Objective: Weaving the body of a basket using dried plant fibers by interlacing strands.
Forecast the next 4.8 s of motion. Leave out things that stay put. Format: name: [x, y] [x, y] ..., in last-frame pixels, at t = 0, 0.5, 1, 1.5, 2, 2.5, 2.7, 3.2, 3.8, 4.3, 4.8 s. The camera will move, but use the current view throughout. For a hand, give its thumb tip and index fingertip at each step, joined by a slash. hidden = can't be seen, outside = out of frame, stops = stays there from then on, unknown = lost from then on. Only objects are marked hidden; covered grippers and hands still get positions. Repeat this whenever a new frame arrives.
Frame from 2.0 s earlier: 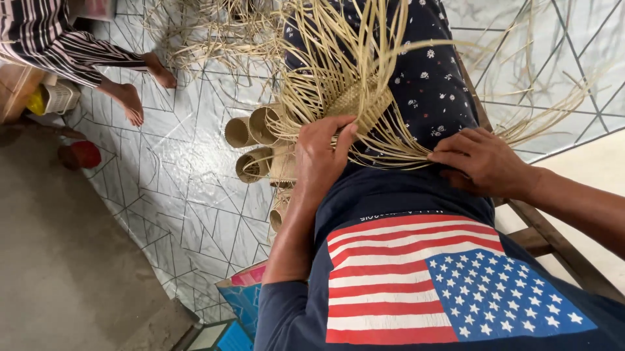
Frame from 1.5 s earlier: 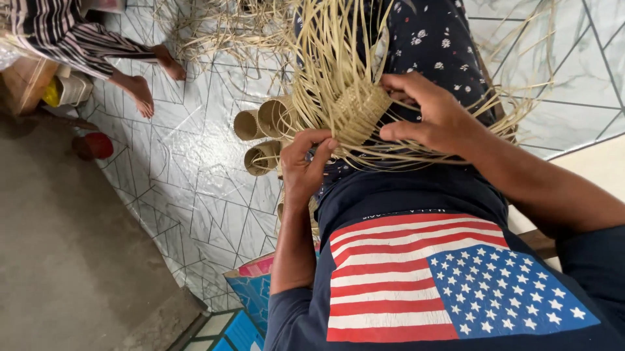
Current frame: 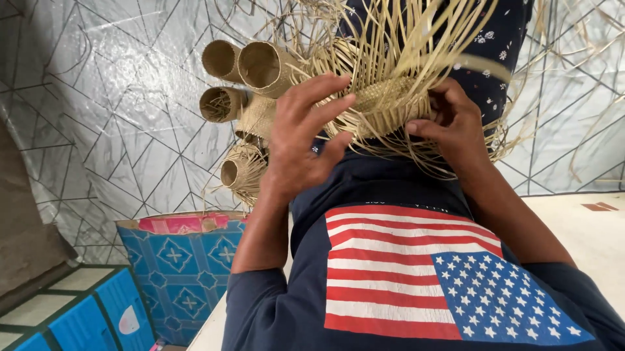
partly woven basket with loose fiber strands: [391, 105] [396, 105] [403, 104] [413, 96] [401, 100] [406, 98] [401, 100] [405, 105] [407, 98] [391, 112] [382, 113]
left hand: [354, 132]/[358, 97] [405, 294]/[449, 307] [441, 296]/[486, 307] [437, 177]/[455, 155] [391, 69]/[385, 80] [401, 70]/[398, 69] [396, 78]/[382, 78] [397, 92]/[382, 93] [392, 86]/[387, 84] [394, 87]/[389, 87] [379, 94]/[385, 86]
right hand: [407, 127]/[420, 91] [405, 128]/[426, 93] [414, 124]/[437, 92] [433, 109]/[435, 84] [441, 108]/[443, 77] [430, 110]/[439, 81] [431, 108]/[440, 78] [431, 110]/[439, 79] [445, 99]/[457, 65] [389, 123]/[398, 104] [391, 106]/[399, 98]

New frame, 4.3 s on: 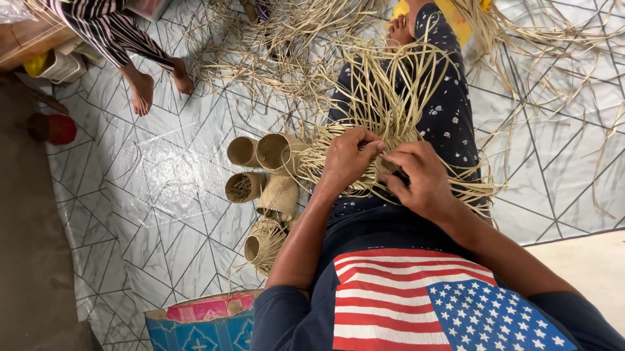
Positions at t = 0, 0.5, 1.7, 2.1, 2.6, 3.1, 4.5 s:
partly woven basket with loose fiber strands: [381, 164] [374, 165] [382, 162] [376, 169] [372, 162] [368, 162] [388, 165]
left hand: [381, 144]/[377, 145] [370, 151]/[374, 145] [372, 158]/[372, 151] [371, 158]/[365, 159] [357, 138]/[360, 141] [356, 136]/[356, 142] [374, 138]/[370, 143]
right hand: [379, 172]/[384, 156] [380, 159]/[384, 152] [384, 144]/[383, 135] [364, 132]/[371, 136] [380, 128]/[388, 116] [376, 157]/[380, 151] [409, 132]/[411, 144]

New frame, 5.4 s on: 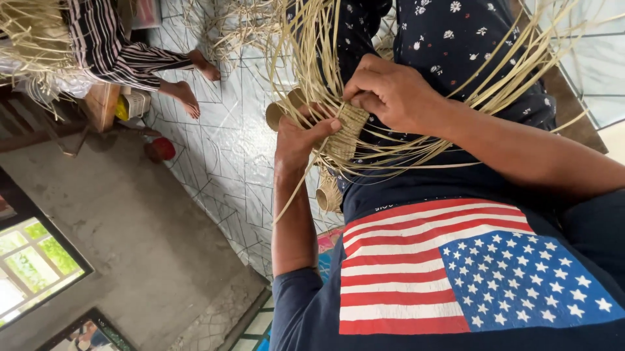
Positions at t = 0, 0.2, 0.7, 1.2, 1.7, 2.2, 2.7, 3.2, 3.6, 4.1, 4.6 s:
partly woven basket with loose fiber strands: [346, 129] [339, 134] [333, 131] [331, 133] [331, 134] [382, 96] [368, 119] [363, 122] [359, 124] stops
left hand: [336, 126]/[331, 114] [330, 139]/[317, 100] [306, 134]/[303, 135] [298, 130]/[296, 135] [297, 133]/[299, 133] [347, 106]/[353, 103] [349, 104]/[352, 104] [344, 106]/[346, 107] [341, 103]/[338, 108] [342, 95]/[347, 94] [335, 86]/[342, 85]
right hand: [359, 99]/[351, 99] [353, 113]/[357, 101] [359, 108]/[357, 102] [356, 104]/[356, 97] [338, 108]/[339, 106] [386, 58]/[396, 44] [363, 124]/[376, 101] [347, 90]/[348, 89] [325, 96]/[322, 96] [357, 118]/[359, 121] [338, 121]/[348, 113]

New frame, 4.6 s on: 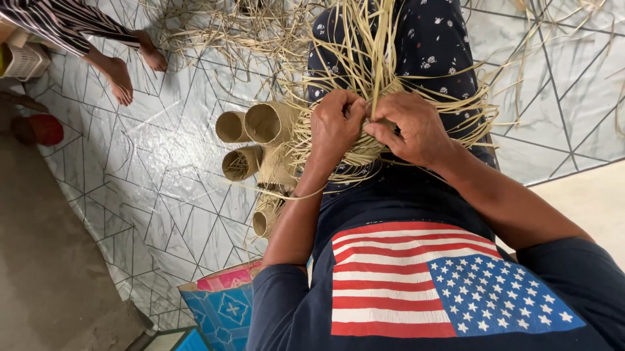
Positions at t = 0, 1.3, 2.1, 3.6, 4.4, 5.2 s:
left hand: [356, 98]/[361, 100] [361, 111]/[362, 108] [358, 112]/[355, 111] [355, 110]/[350, 112] [352, 109]/[352, 110] [348, 110]/[349, 112]
right hand: [365, 122]/[374, 119] [380, 85]/[382, 89] [351, 96]/[351, 94] [344, 92]/[348, 89] [371, 94]/[376, 90] [363, 95]/[361, 92]

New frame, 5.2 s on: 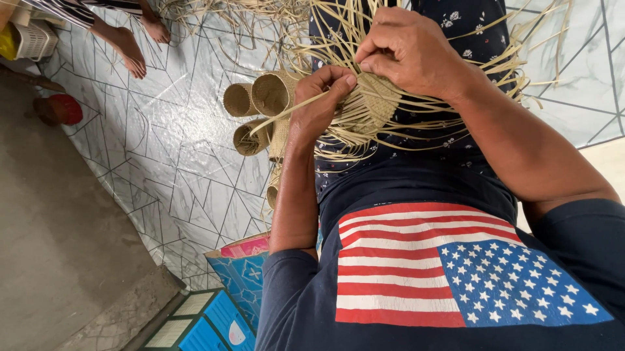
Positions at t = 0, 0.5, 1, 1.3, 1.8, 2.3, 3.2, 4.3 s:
right hand: [367, 62]/[364, 59] [338, 63]/[338, 61] outside [385, 30]/[382, 27] [346, 64]/[347, 63] [363, 101]/[358, 93] [365, 89]/[370, 88] [362, 58]/[362, 53]

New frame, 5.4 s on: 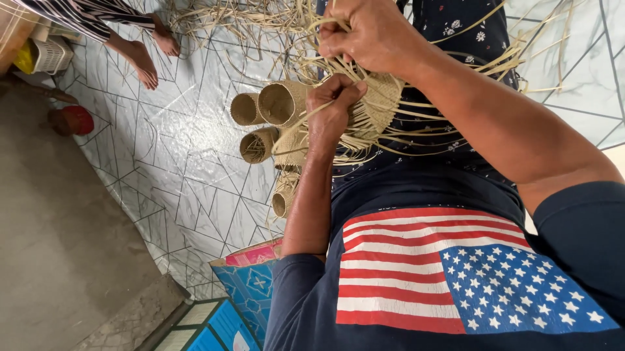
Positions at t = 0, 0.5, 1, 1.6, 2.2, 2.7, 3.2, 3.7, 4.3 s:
partly woven basket with loose fiber strands: [377, 101] [371, 87] [373, 97] [371, 104] [372, 105] [372, 108] [373, 103] [370, 106] [377, 100]
left hand: [362, 86]/[359, 93] [348, 79]/[344, 81] [351, 72]/[354, 73] [362, 77]/[361, 77] [356, 79]/[354, 79] [353, 81]/[355, 84] [357, 76]/[359, 83] [357, 76]/[358, 80] [364, 80]/[360, 86]
right hand: [319, 46]/[326, 44] [363, 112]/[368, 114] [385, 66]/[382, 61] [366, 75]/[373, 79] [365, 61]/[372, 56] [359, 74]/[371, 70] [379, 72]/[378, 68] [376, 89]/[381, 91] [366, 50]/[381, 59]

